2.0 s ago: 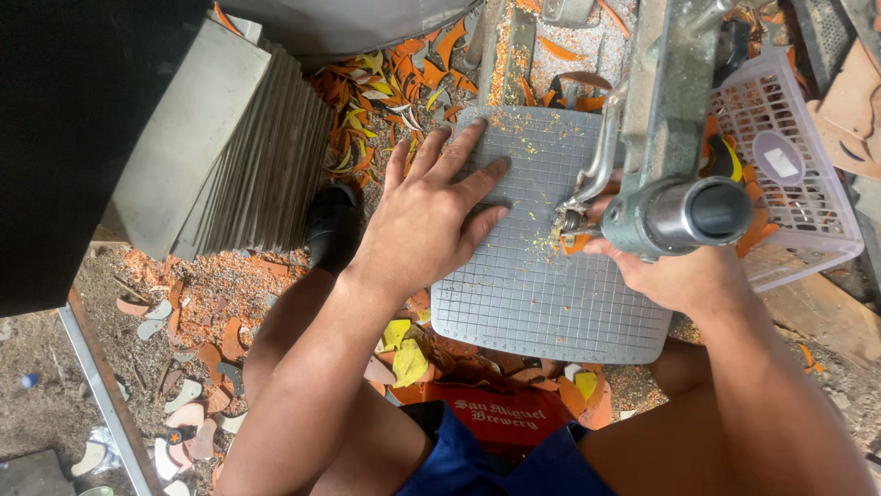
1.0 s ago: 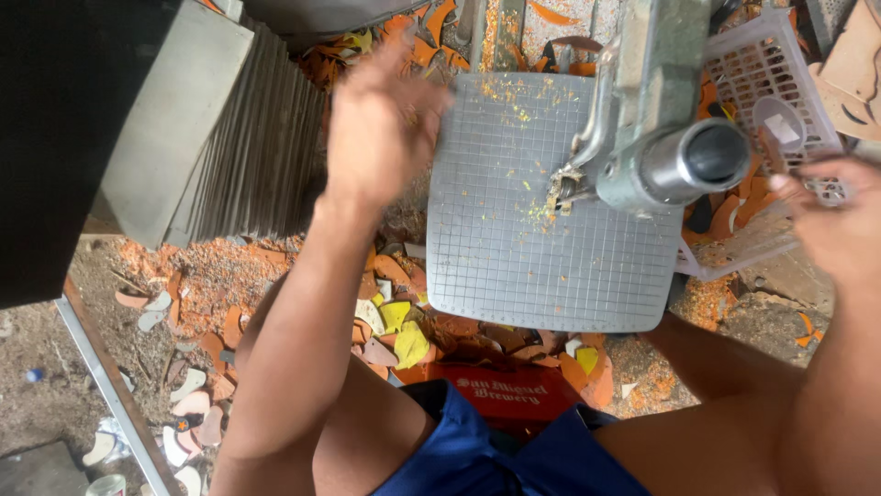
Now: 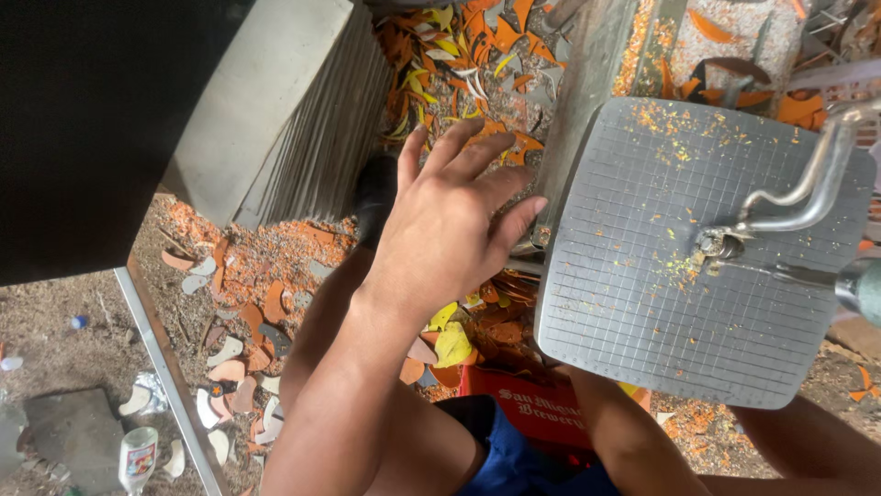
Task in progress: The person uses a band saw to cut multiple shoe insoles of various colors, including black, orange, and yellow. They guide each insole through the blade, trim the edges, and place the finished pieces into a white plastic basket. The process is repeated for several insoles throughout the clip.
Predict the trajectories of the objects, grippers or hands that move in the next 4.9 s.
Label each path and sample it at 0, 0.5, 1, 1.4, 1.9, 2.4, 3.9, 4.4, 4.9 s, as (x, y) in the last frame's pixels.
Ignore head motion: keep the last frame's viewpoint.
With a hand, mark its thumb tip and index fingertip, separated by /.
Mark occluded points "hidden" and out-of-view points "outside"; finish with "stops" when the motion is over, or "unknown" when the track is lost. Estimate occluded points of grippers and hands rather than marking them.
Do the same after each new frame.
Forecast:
black curved insole piece: hidden (631, 440) (676, 317) (680, 308) (682, 305) (687, 306) (697, 295) (703, 294) (694, 279)
left hand: (534, 208)/(523, 182) (586, 272)/(585, 241) (640, 372)/(654, 318) (650, 370)/(657, 319) (652, 371)/(658, 316) (663, 365)/(666, 315) (713, 342)/(691, 289) (657, 326)/(680, 253) (673, 330)/(687, 235)
right hand: (554, 316)/(552, 309) (695, 452)/(676, 438) (678, 364)/(713, 320) (656, 356)/(695, 309) (656, 351)/(694, 312) (664, 349)/(695, 310) (728, 323)/(732, 269) (675, 329)/(716, 308) (688, 318)/(714, 292)

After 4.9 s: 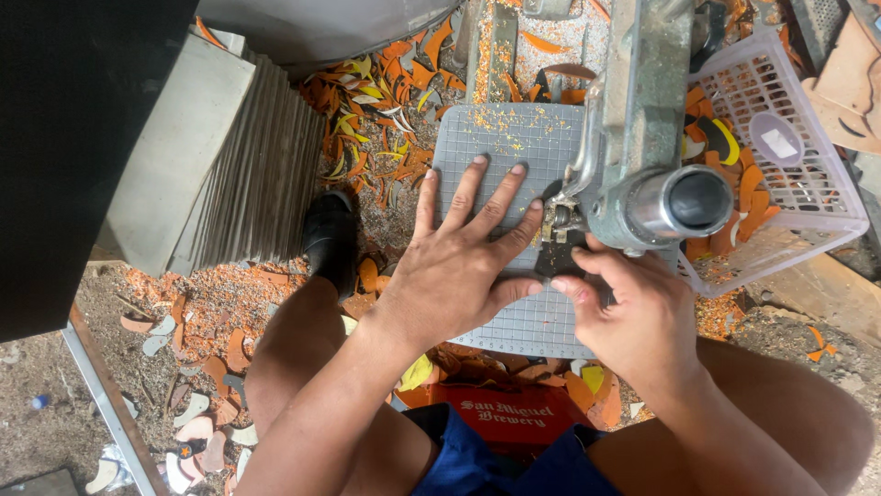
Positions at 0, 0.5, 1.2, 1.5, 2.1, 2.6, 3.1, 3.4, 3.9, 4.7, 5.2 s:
black curved insole piece: (555, 245) (555, 235) (551, 206) (547, 189) (546, 181) (548, 174) (561, 142) (552, 145) (719, 146) hidden hidden
left hand: (541, 293)/(535, 207) (544, 291)/(530, 205) (547, 283)/(523, 196) (548, 282)/(522, 195) (552, 278)/(520, 193) (548, 275)/(517, 190) (542, 260)/(524, 180) (519, 230)/(540, 195) (416, 140)/(382, 79) (423, 217)/(415, 178) (422, 221)/(413, 190)
right hand: (565, 282)/(578, 253) (569, 266)/(579, 243) (577, 250)/(586, 235) (599, 244)/(593, 227) (578, 239)/(597, 207) (596, 217)/(606, 194) (597, 203)/(610, 179) (585, 193)/(602, 182) (730, 203)/(773, 189) (503, 261)/(515, 252) (486, 351)/(489, 348)

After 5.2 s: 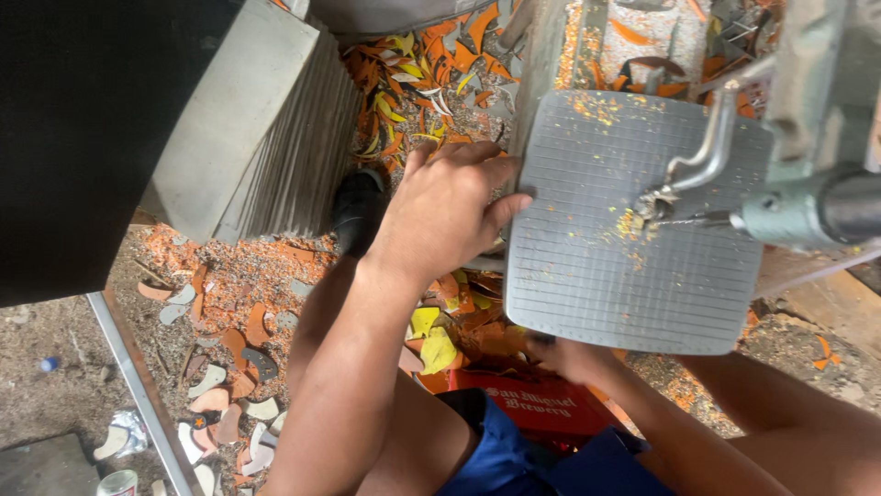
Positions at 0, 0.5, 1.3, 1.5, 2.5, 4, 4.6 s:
bright orange insole piece: hidden (667, 290) (651, 284) (649, 282) (645, 270) (660, 259) (660, 250)
left hand: (522, 202)/(514, 169) (557, 211)/(552, 181) (627, 332)/(619, 292) (621, 326)/(615, 288) (629, 315)/(619, 281) (658, 296)/(636, 265) (610, 314)/(624, 230)
right hand: (529, 343)/(531, 340) (651, 354)/(663, 334) (667, 322)/(668, 285) (662, 317)/(664, 284) (681, 290)/(664, 270) (699, 249)/(701, 243) (654, 297)/(702, 268)

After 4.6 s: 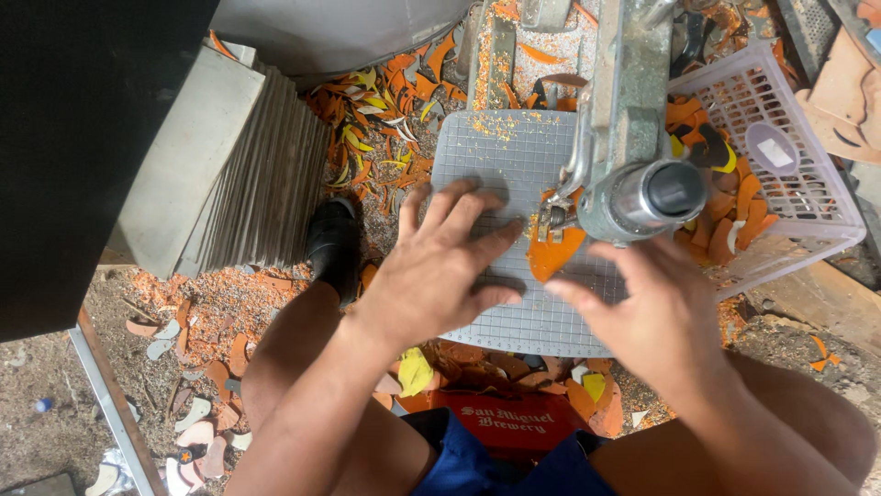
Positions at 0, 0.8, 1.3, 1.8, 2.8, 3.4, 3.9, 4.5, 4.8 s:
bright orange insole piece: (553, 242) (548, 230) (548, 214) (542, 195) (534, 156) (534, 155) hidden hidden hidden
thin orange offcut: hidden hidden hidden hidden (536, 201) (525, 208) (517, 213) (397, 92) hidden
left hand: (514, 308)/(517, 227) (528, 318)/(526, 217) (528, 313)/(523, 215) (530, 308)/(519, 216) (536, 295)/(526, 199) (518, 227)/(547, 201) (462, 181)/(453, 162) (384, 145)/(378, 92) (409, 195)/(392, 161)
right hand: (556, 288)/(594, 256) (541, 281)/(582, 272) (553, 270)/(584, 252) (560, 261)/(577, 208) (593, 215)/(583, 177) (631, 149)/(602, 132) (758, 208)/(771, 192) (547, 299)/(554, 288) (527, 301)/(536, 291)

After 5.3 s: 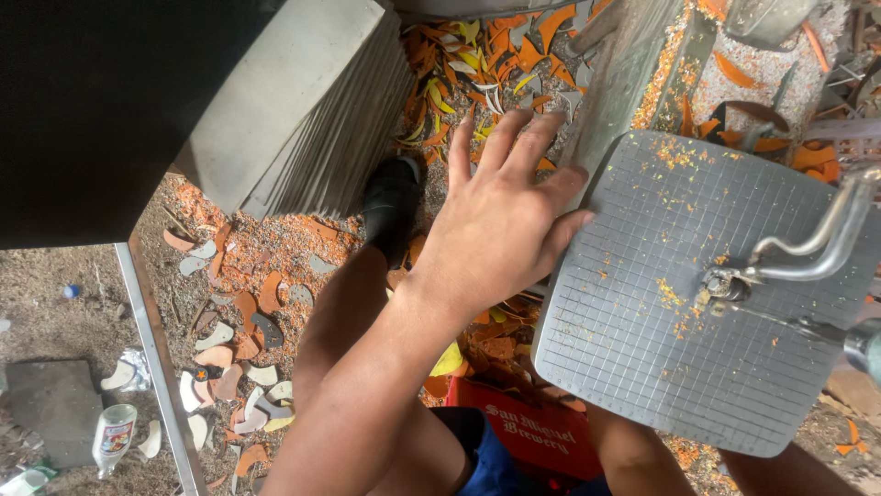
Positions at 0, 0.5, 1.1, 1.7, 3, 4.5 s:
long curved orange insole piece: hidden hidden (641, 467) (705, 434) hidden hidden
left hand: (586, 223)/(572, 185) (584, 221)/(570, 187) (596, 227)/(599, 188) (595, 225)/(595, 180) (600, 246)/(582, 195) (670, 403)/(680, 342)
right hand: (573, 304)/(584, 299) (589, 321)/(598, 317) (690, 463)/(677, 460) (771, 448)/(753, 430) (538, 374)/(541, 350) (678, 390)/(729, 345)

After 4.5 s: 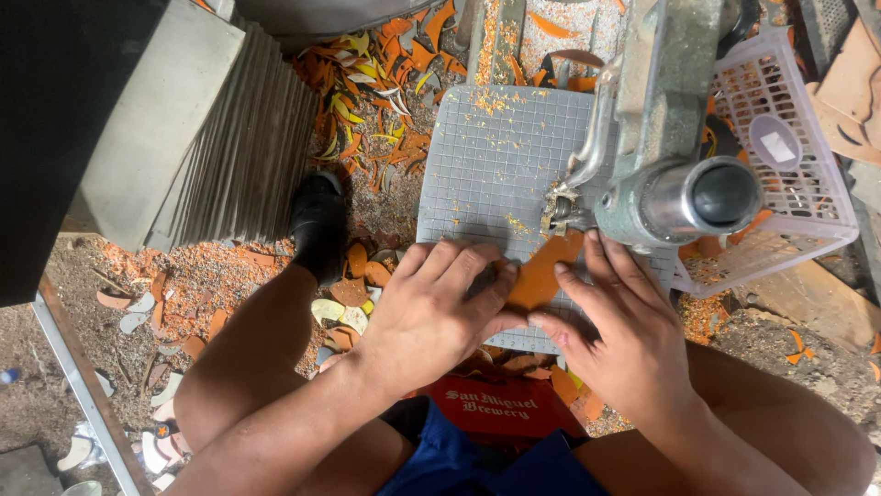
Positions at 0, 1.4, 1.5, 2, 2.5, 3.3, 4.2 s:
dark orange insole piece: (542, 271) (547, 267) (550, 265) (567, 263) (571, 255) (559, 252) (559, 223)
left hand: (516, 330)/(508, 273) (538, 311)/(522, 266) (543, 311)/(527, 265) (569, 308)/(550, 260) (577, 298)/(555, 255) (517, 271)/(529, 215) (533, 259)/(545, 195)
right hand: (539, 320)/(565, 269) (559, 302)/(570, 255) (565, 301)/(573, 253) (585, 294)/(587, 232) (597, 283)/(586, 226) (557, 290)/(578, 260) (576, 267)/(589, 232)

